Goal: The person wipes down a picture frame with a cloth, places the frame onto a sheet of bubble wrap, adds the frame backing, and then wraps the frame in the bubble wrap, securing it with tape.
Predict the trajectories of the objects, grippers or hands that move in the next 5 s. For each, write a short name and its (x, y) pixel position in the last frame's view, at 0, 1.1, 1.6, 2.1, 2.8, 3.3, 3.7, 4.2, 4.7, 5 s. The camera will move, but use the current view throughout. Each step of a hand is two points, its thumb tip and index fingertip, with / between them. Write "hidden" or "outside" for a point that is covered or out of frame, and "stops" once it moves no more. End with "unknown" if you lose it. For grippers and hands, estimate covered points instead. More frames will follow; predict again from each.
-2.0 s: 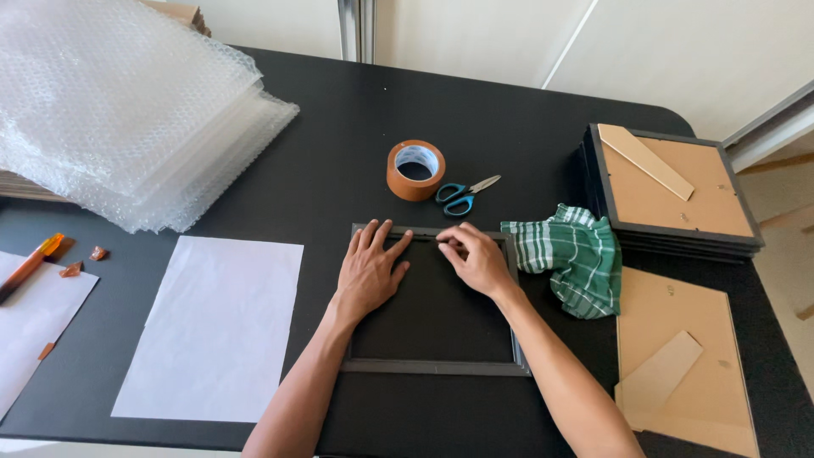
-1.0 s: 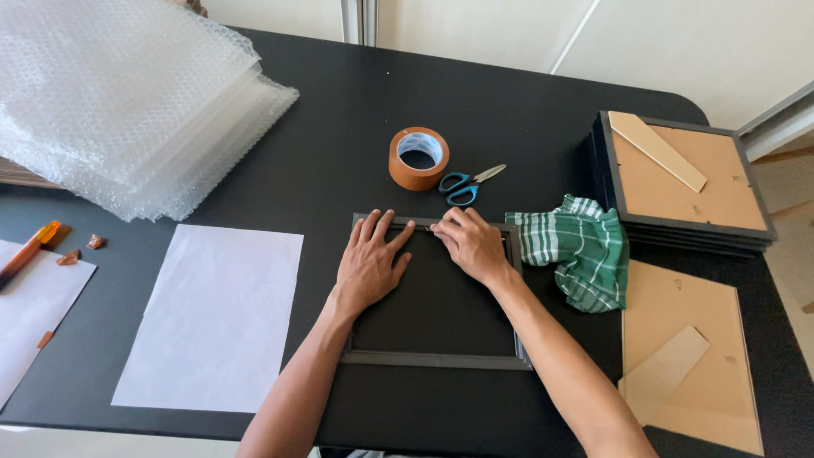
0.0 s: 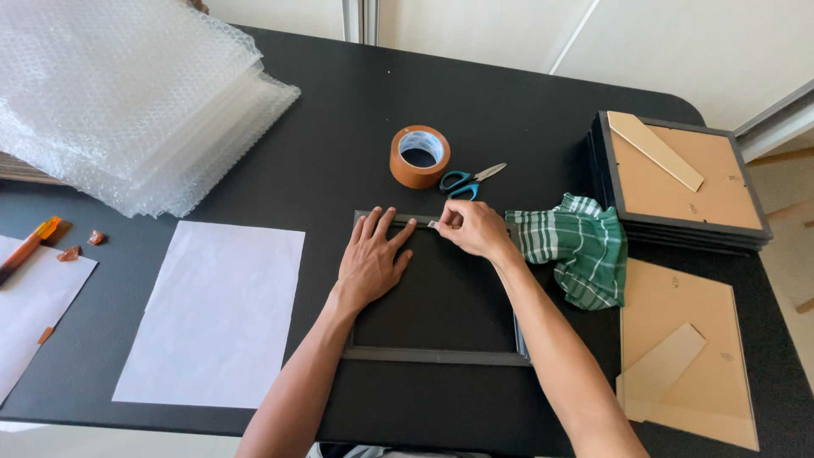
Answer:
dark grey picture frame: (435, 288) (426, 296) (421, 327) (424, 331) stops
small wooden-handled tool: (440, 225) (474, 234) (508, 294) (450, 241) (451, 243) (449, 242) (445, 243) stops
left hand: (410, 254)/(414, 222) (361, 294)/(335, 260) (393, 248)/(401, 234) (406, 246)/(411, 237) stops
right hand: (436, 229)/(441, 227) (466, 244)/(470, 231) (491, 304)/(499, 291) (443, 243)/(446, 241) stops

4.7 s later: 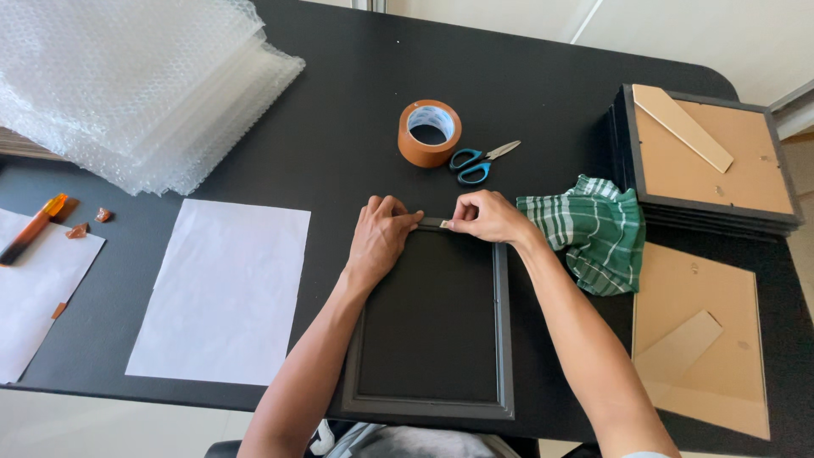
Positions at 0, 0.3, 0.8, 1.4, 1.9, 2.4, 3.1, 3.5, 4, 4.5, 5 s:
dark grey picture frame: (429, 314) (428, 315) (428, 315) (433, 312) (427, 300) (429, 307) (445, 305) stops
small wooden-handled tool: (449, 224) (450, 225) (454, 228) (481, 213) (507, 241) (524, 289) (462, 232) (453, 232) stops
left hand: (416, 227)/(421, 219) (414, 226)/(420, 220) (416, 227)/(419, 221) (415, 227)/(420, 217) (380, 280)/(361, 238) (407, 240)/(421, 227) (427, 237)/(435, 227) stops
right hand: (451, 228)/(454, 224) (448, 229)/(452, 225) (449, 234)/(456, 230) (457, 227)/(473, 209) (498, 246)/(504, 231) (501, 299)/(520, 293) (458, 229)/(461, 232) (452, 233)/(460, 234) stops

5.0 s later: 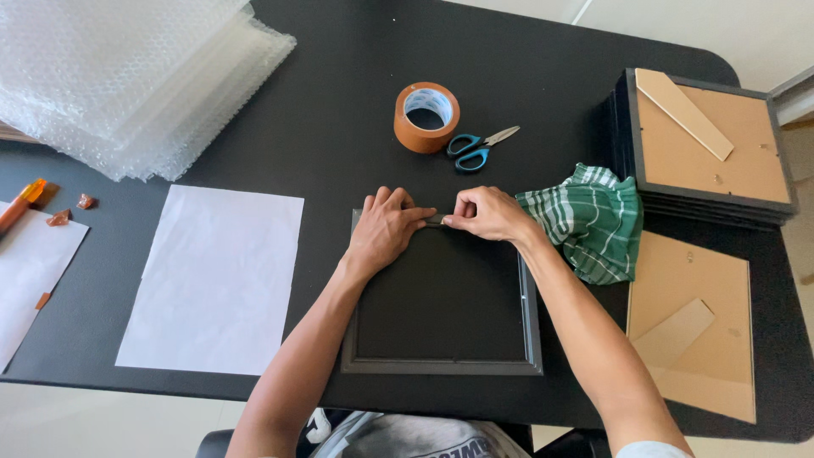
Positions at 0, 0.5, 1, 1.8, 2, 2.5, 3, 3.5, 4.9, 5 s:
dark grey picture frame: (440, 291) (441, 293) (441, 293) (441, 293) (441, 293) (439, 284) (447, 288) (431, 306) stops
small wooden-handled tool: (448, 220) (465, 224) (467, 224) (461, 226) (462, 227) (487, 219) (535, 281) (490, 236) (447, 224) (447, 224)
left hand: (424, 223)/(433, 214) (424, 224)/(432, 215) (424, 225)/(432, 215) (424, 226)/(431, 216) (424, 226)/(431, 215) (369, 262)/(343, 231) (402, 214)/(399, 199) (420, 225)/(421, 209) (421, 224)/(419, 218) (420, 226)/(420, 218)
right hand: (446, 222)/(456, 224) (446, 227)/(460, 225) (448, 224)/(462, 225) (449, 229)/(461, 228) (450, 231)/(460, 225) (474, 229)/(479, 217) (512, 290)/(523, 278) (470, 240)/(480, 235) (446, 223)/(453, 226) (447, 223)/(453, 227)

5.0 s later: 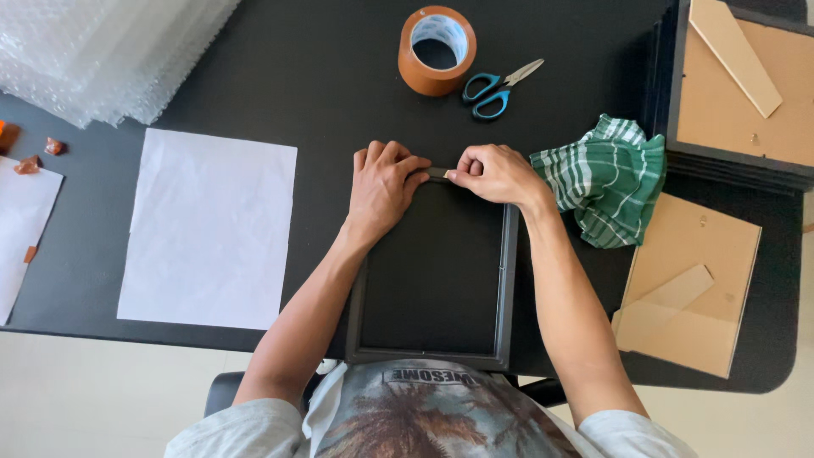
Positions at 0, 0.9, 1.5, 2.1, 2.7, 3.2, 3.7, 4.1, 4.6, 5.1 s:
dark grey picture frame: (434, 265) (436, 268) (435, 267) (434, 267) (436, 264) (436, 263) (432, 262) (498, 232) outside (746, 316)
small wooden-handled tool: (454, 174) (452, 177) (451, 180) (470, 184) (506, 158) (539, 150) (533, 176) stops
green plaid cloth: (605, 178) (605, 178) (605, 178) (605, 178) (605, 178) (605, 178) (605, 178) (605, 178) (605, 169) (562, 135)
left hand: (426, 177)/(426, 168) (427, 178)/(425, 170) (425, 175)/(424, 169) (425, 176)/(425, 170) (428, 177)/(424, 168) (407, 183)/(403, 158) (374, 232)/(355, 215) (419, 191)/(400, 174) (667, 272)/(682, 257) (604, 229)/(614, 219)
right hand: (455, 176)/(461, 179) (453, 179)/(460, 181) (450, 182)/(460, 183) (451, 185)/(462, 182) (500, 161)/(500, 158) (531, 172)/(538, 160) (503, 261)/(521, 248) (604, 266)/(628, 213) outside (680, 319)/(700, 285)

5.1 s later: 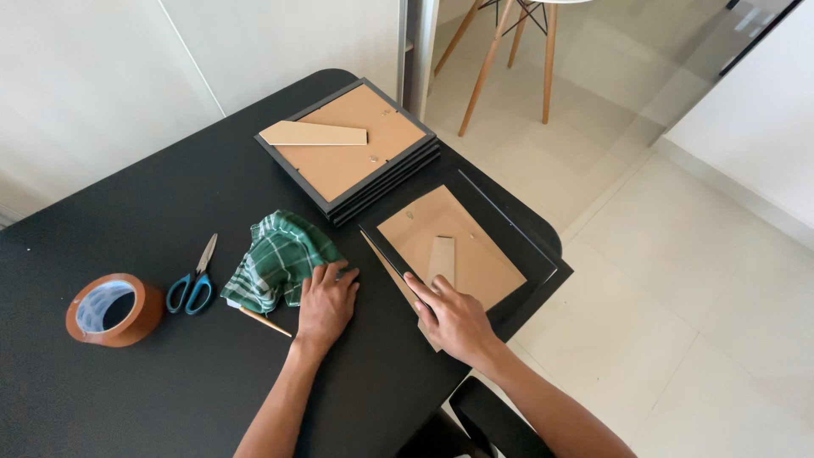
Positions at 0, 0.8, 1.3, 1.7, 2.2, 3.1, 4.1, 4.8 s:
dark grey picture frame: (463, 254) (442, 260) stops
small wooden-handled tool: (261, 319) (261, 319) (261, 319) (261, 319) (240, 315) hidden hidden hidden
green plaid cloth: (280, 260) (278, 259) (277, 261) (277, 261) (278, 260) (291, 227) (310, 246) hidden
brown packing tape roll: (114, 309) (114, 309) (114, 309) (114, 309) (114, 309) (243, 241) (240, 243) hidden
blue-handled scissors: (196, 279) (196, 279) (196, 279) (196, 279) (196, 279) (289, 239) hidden hidden
left hand: (354, 287)/(355, 275) (350, 288)/(354, 277) (348, 291)/(354, 278) (347, 309)/(351, 300) (166, 389)/(154, 375) (281, 263)/(260, 251) (266, 286)/(243, 257) outside
right hand: (422, 304)/(404, 275) (394, 299)/(382, 272) (396, 291)/(409, 255) (357, 313)/(358, 283) (243, 336)/(230, 294) (300, 222)/(285, 208) (247, 259)/(226, 234) outside

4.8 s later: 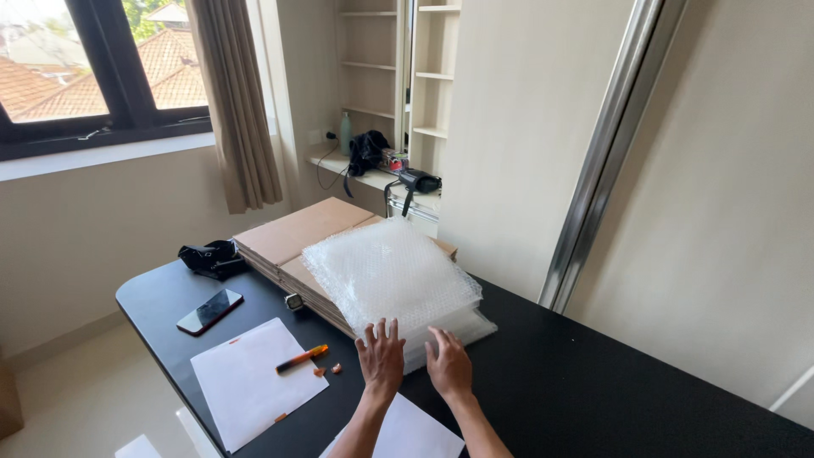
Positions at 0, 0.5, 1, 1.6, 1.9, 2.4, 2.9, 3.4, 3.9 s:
bubble wrap sheet: (389, 274) (404, 279) (510, 366) outside outside outside outside outside outside
left hand: (402, 342)/(394, 320) (412, 324)/(407, 307) (497, 415)/(507, 402) outside outside outside outside (574, 402)/(550, 386) outside
right hand: (426, 342)/(429, 327) (449, 321)/(440, 312) (643, 418)/(638, 399) outside outside outside outside (698, 457)/outside outside

